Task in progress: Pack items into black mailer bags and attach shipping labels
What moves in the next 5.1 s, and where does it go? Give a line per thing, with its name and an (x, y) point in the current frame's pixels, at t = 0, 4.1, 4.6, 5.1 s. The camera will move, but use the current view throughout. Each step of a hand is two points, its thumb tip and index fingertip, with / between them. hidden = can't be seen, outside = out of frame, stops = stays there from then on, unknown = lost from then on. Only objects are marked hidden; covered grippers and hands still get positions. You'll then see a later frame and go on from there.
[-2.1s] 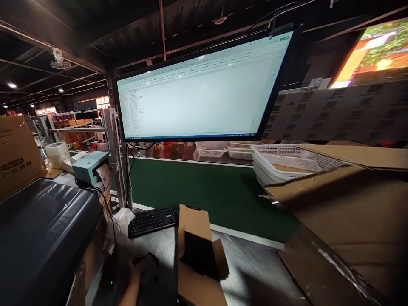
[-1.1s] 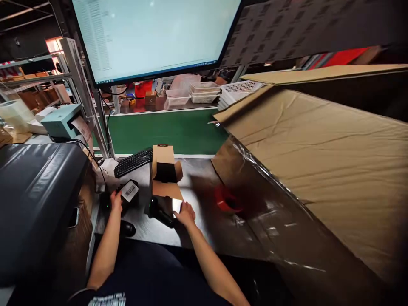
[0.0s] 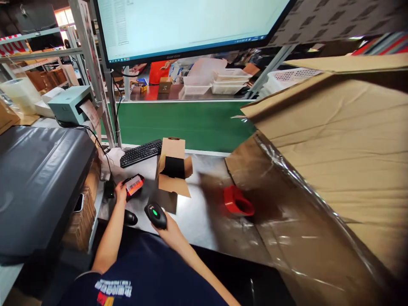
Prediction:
small black item with barcode label: (133, 185) (161, 176) hidden hidden
black handheld barcode scanner: (157, 217) (211, 198) stops
small brown cardboard box: (174, 168) (165, 179) (163, 179) (162, 174)
left hand: (127, 183)/(126, 180) (148, 172)/(150, 172) (153, 180)/(157, 176) (153, 180)/(152, 179)
right hand: (153, 222)/(153, 216) (163, 183)/(167, 172) (172, 183)/(167, 181) (175, 182)/(173, 184)

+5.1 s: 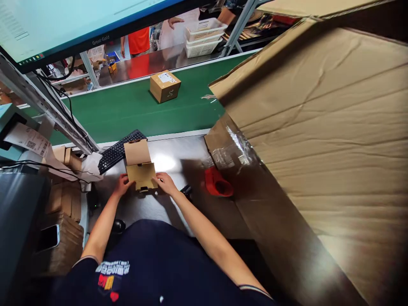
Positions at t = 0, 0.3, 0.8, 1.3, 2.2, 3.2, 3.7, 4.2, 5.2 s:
black plastic mailer bag: (19, 217) (19, 217) (19, 217) (19, 217) (19, 217) (19, 217) (19, 217) outside (15, 245)
left hand: (133, 182)/(133, 180) (134, 174)/(127, 164) (131, 166)/(133, 164) (131, 189)/(138, 178) (135, 186)/(137, 181) (142, 188)/(135, 177) (147, 190)/(141, 182) outside (98, 229)/(104, 204)
right hand: (154, 180)/(153, 181) (150, 174)/(149, 163) (151, 167)/(148, 164) (148, 193)/(142, 187) (144, 190)/(140, 188) (149, 186)/(152, 176) unknown

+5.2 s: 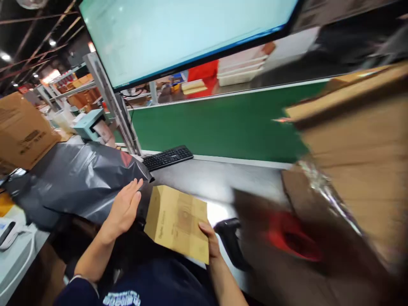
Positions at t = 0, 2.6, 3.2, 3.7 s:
small brown cardboard box: hidden (189, 222) (186, 223) (183, 227)
black plastic mailer bag: (89, 180) (180, 193) (184, 198) (184, 207)
left hand: (136, 191)/(142, 180) (166, 213)/(162, 199) (161, 212)/(158, 204) (154, 213)/(158, 213)

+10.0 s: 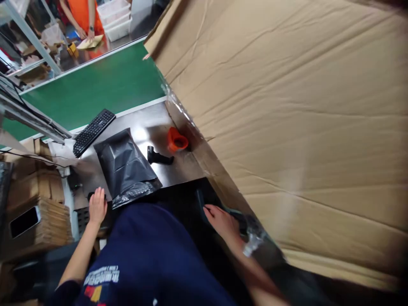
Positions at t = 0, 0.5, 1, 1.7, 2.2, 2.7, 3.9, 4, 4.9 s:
black plastic mailer bag: (126, 168) (125, 166) (131, 170) (121, 157) (124, 161) (127, 168) (123, 161) (121, 161) (120, 157)
left hand: (104, 201)/(104, 190) (109, 198)/(115, 187) (114, 202)/(122, 192) (94, 172)/(100, 179) (105, 185)/(109, 185) (109, 198)/(112, 184) (101, 174)/(104, 177) (97, 169)/(100, 170) (93, 158)/(95, 161)
right hand: (204, 203)/(201, 202) (154, 172)/(140, 169) (164, 179)/(149, 176) (146, 152)/(145, 155) (151, 157)/(150, 160) (158, 176)/(153, 162) (141, 155)/(142, 157) (140, 148)/(142, 152) (141, 136)/(141, 138)

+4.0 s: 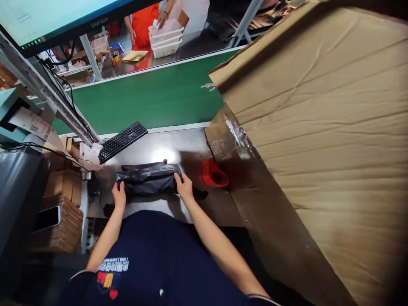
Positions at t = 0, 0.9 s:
left hand: (122, 182)/(123, 183) (120, 169)/(121, 172)
right hand: (175, 173)/(174, 177) (178, 161)/(176, 163)

